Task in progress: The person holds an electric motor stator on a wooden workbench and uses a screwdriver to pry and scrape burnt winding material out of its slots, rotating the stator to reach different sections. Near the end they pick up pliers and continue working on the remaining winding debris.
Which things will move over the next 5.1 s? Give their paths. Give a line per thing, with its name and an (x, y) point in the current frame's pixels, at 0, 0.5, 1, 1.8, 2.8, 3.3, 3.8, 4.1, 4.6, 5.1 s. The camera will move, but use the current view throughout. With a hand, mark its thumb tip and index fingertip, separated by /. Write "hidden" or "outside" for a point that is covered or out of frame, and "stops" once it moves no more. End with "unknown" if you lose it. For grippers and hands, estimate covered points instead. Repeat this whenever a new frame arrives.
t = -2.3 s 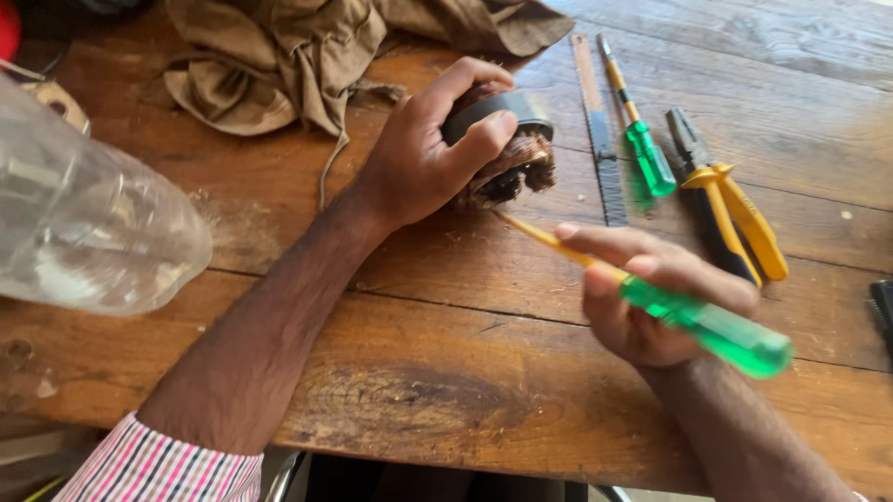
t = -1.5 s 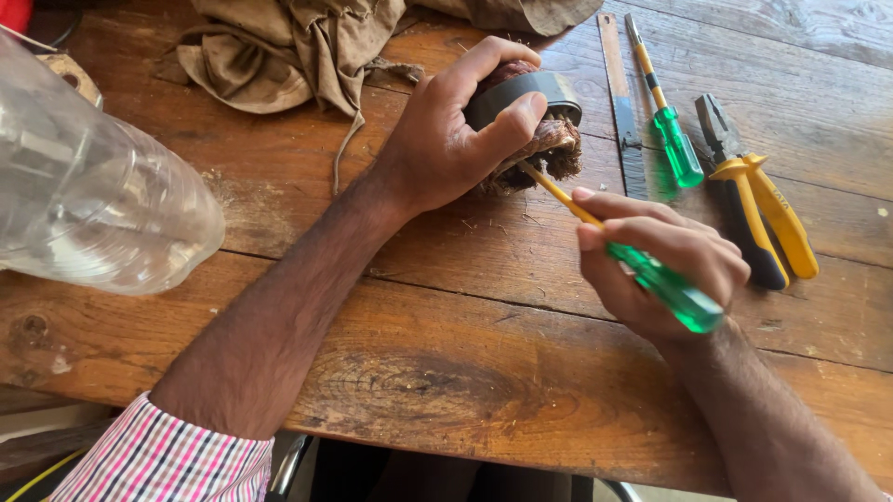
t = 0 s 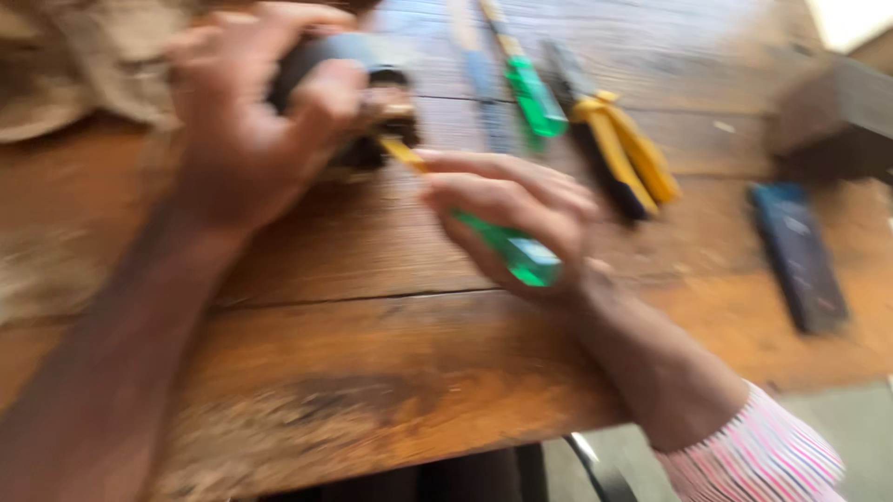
electric motor stator with burnt copper windings: (349, 100) (341, 104) (361, 103) (361, 100) (360, 99) (338, 98) (328, 104) (334, 102) (358, 105) (359, 106)
green-handled screwdriver with yellow shaft: (458, 209) (485, 205) (517, 205) (512, 196) (500, 200) (469, 210) (450, 209) (481, 173) (511, 160) (513, 157)
left hand: (335, 84)/(334, 46) (325, 71)/(325, 40) (354, 83)/(343, 49) (353, 80)/(343, 62) (358, 75)/(344, 67) (322, 74)/(324, 61) (320, 76)/(318, 61) (323, 75)/(326, 68) (351, 74)/(340, 88) (343, 72)/(341, 76)
right hand: (433, 207)/(436, 189) (454, 194)/(477, 173) (484, 194)/(521, 169) (472, 195)/(514, 165) (462, 188)/(510, 174) (417, 196)/(449, 187) (412, 200)/(410, 179) (447, 158)/(428, 144) (482, 143)/(459, 130) (506, 136)/(479, 130)

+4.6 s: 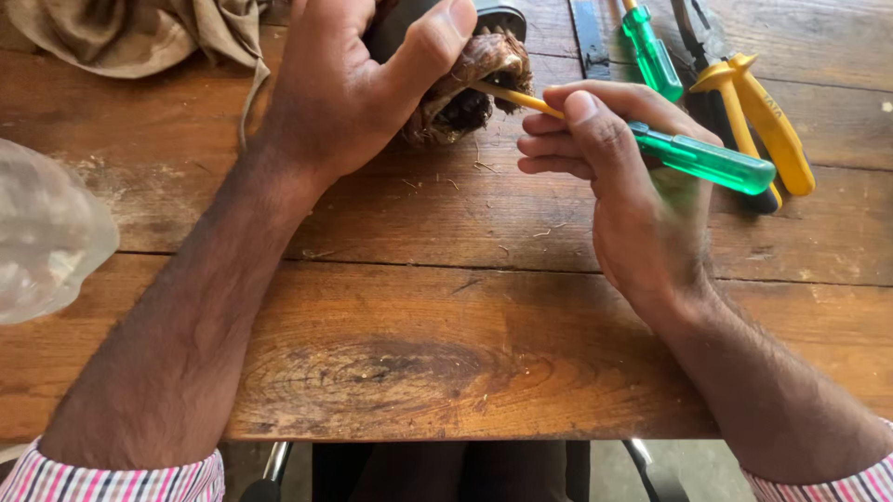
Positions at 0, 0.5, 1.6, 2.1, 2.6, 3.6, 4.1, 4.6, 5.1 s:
electric motor stator with burnt copper windings: (453, 59) (456, 59) (432, 56) (441, 54) (438, 51) (436, 29) (456, 47) (455, 43) (435, 48)
green-handled screwdriver with yellow shaft: (621, 130) (621, 127) (730, 120) (579, 98) stops
yellow and black pliers: (734, 92) (734, 92) (734, 92) (734, 92) (726, 95) (588, 162) (524, 169) (508, 169) (505, 168)
left hand: (452, 22)/(435, 39) (446, 19)/(440, 24) (439, 9)/(435, 13) (436, 20)/(423, 24) (430, 21)/(417, 20) outside (468, 22)/(434, 12) (438, 31)/outside (419, 30)/outside
right hand: (587, 109)/(559, 93) (612, 102)/(579, 94) outside/(698, 81) (635, 64)/(639, 22) (679, 116)/(736, 104) (633, 215)/(583, 210) (561, 165)/(530, 218) (516, 166)/(513, 205) (483, 188)/(486, 230)

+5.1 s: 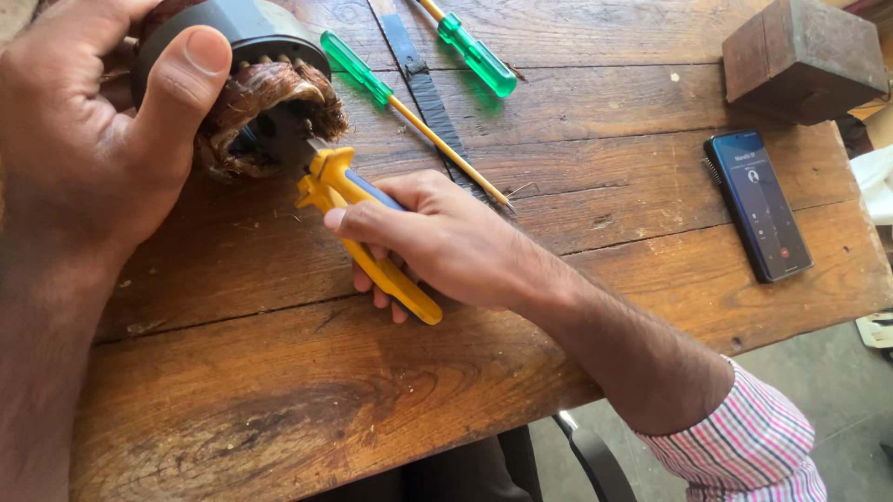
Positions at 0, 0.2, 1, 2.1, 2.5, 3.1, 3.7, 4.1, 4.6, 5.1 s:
electric motor stator with burnt copper windings: (240, 81) (240, 83) (258, 87) (245, 79) (254, 76) (248, 76) (262, 74) (259, 73) (267, 78) (282, 72)
green-handled screwdriver with yellow shaft: (407, 114) (407, 114) (407, 114) (407, 114) (407, 114) (407, 114) (407, 114) (407, 114) (407, 114) (600, 44)
yellow and black pliers: (340, 192) (342, 192) (359, 180) (344, 149) (365, 140) (509, 99) (537, 40) (526, 49) (513, 73) (513, 73)
left hand: (203, 66)/(205, 19) (212, 61)/(199, 12) (244, 88)/(196, 38) (233, 63)/(203, 24) (258, 61)/(235, 17) (226, 56)/(250, 11) (233, 53)/(249, 32) (241, 51)/outside (258, 46)/(262, 31) (287, 57)/(268, 37)
right hand: (336, 213)/(357, 253) (334, 215)/(355, 256) (369, 229)/(392, 192) (361, 201)/(378, 172) (402, 183)/(410, 155) (524, 136)/(522, 119) (522, 70)/(556, 47) (518, 85)/(553, 61) (443, 147)/(462, 132) (641, 1)/(613, 0)

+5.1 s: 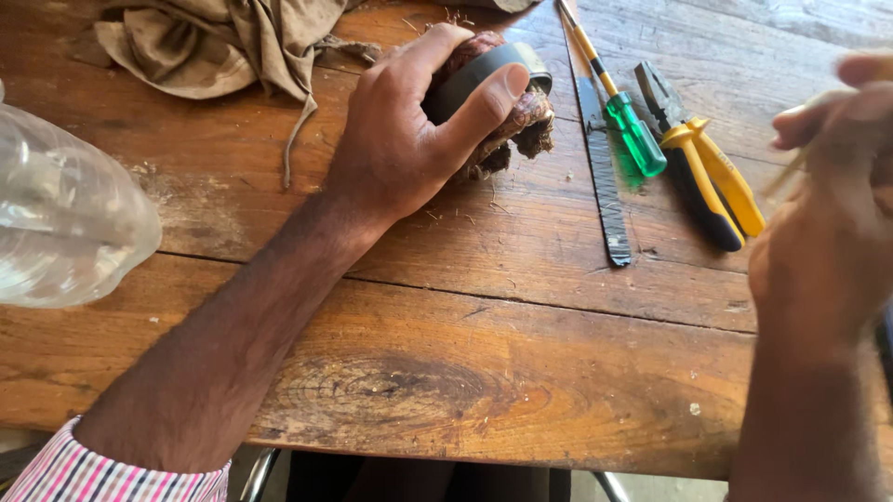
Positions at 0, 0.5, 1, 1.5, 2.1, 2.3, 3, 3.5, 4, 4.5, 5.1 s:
electric motor stator with burnt copper windings: (491, 102) (491, 100) (489, 100) (483, 104) (487, 99) (484, 101) (483, 103) (482, 103) (480, 103) (462, 101) (459, 104)
green-handled screwdriver with yellow shaft: (816, 146) (645, 254) (664, 214) (611, 254) (683, 175) (681, 175) (698, 182) (676, 194) (647, 200) (690, 134) (596, 182)
left hand: (511, 93)/(483, 72) (520, 88)/(487, 68) (510, 86)/(480, 70) (503, 84)/(478, 57) (497, 87)/(481, 58) (503, 90)/(485, 47) (495, 97)/(474, 64) (499, 95)/(473, 63) (499, 89)/(473, 60) (471, 79)/(447, 52) (464, 84)/(436, 57)
right hand: (841, 115)/(810, 108) (557, 209)/(595, 202) (572, 185)/(608, 171) (537, 215)/(550, 215) (573, 163)/(605, 167) (572, 162)/(602, 166) (596, 154)/(617, 166) (575, 165)/(604, 168) (556, 177)/(583, 174) (641, 130)/(656, 104) (783, 126)/(787, 102)

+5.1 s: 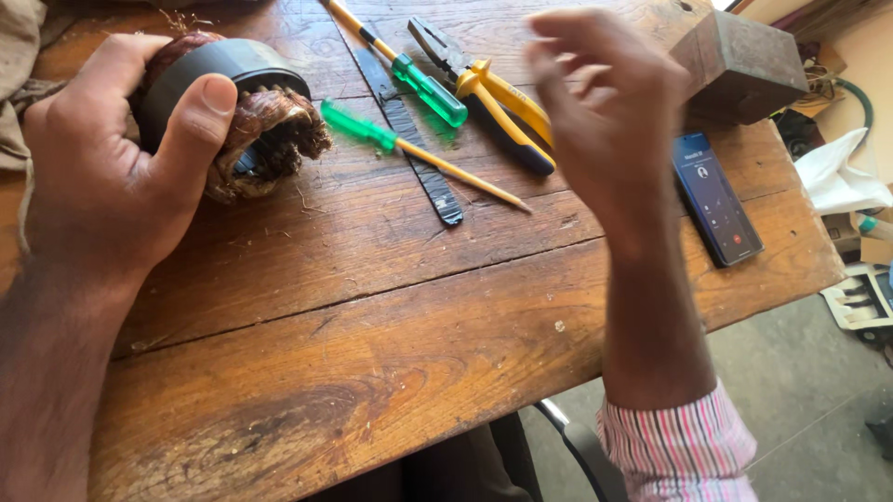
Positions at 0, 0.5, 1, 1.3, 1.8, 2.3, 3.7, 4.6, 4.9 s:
electric motor stator with burnt copper windings: (234, 116) (237, 110) (231, 111) (234, 109) (237, 109) (236, 109) (253, 110) stops
left hand: (219, 95)/(190, 72) (220, 101)/(199, 69) (215, 100)/(192, 65) (205, 103)/(190, 65) (210, 100)/(201, 66) (207, 97)/(194, 71) (250, 110)/(234, 50) (261, 109)/(263, 65) (254, 108)/(263, 66)
right hand: (546, 48)/(541, 26) (803, 239)/(791, 210) (803, 256)/(806, 220) (787, 256)/(799, 220) (762, 223)/(777, 192) (806, 242)/(798, 230) (421, 119)/(421, 96) (345, 178)/(328, 161) (349, 191)/(327, 166)

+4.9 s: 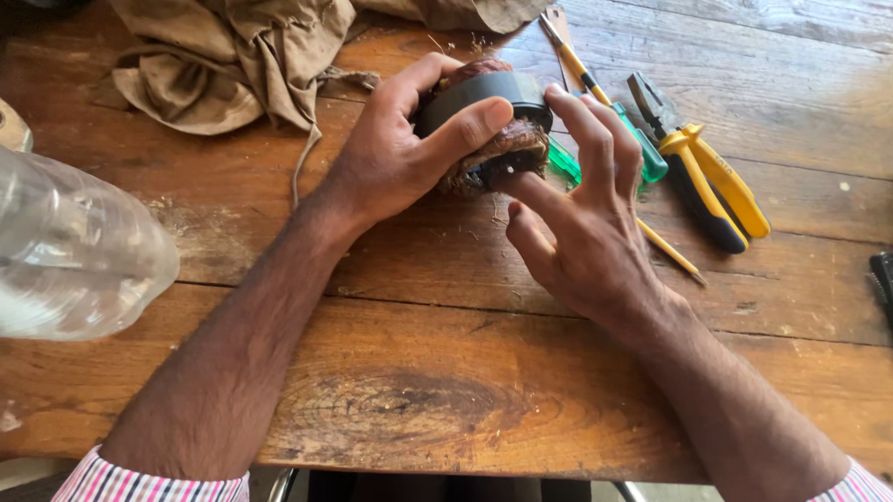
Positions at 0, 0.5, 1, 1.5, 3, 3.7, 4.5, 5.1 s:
electric motor stator with burnt copper windings: (484, 123) (485, 118) (480, 120) (476, 118) (470, 123) (483, 125) (508, 122) (511, 124)
green-handled screwdriver with yellow shaft: (614, 205) (614, 205) (614, 205) (614, 205) (614, 205) (614, 205) (637, 140) (774, 190)
left hand: (493, 124)/(493, 88) (504, 114)/(492, 83) (493, 116)/(484, 88) (491, 106)/(478, 86) (484, 107)/(457, 57) (479, 107)/(454, 65) (505, 188)/(488, 69) (508, 204)/(493, 65)
right hand: (517, 211)/(507, 184) (479, 190)/(486, 164) (468, 187)/(467, 169) (476, 180)/(474, 157) (458, 207)/(463, 183) (606, 116)/(599, 121) (610, 108)/(626, 105) (815, 208)/(792, 139)

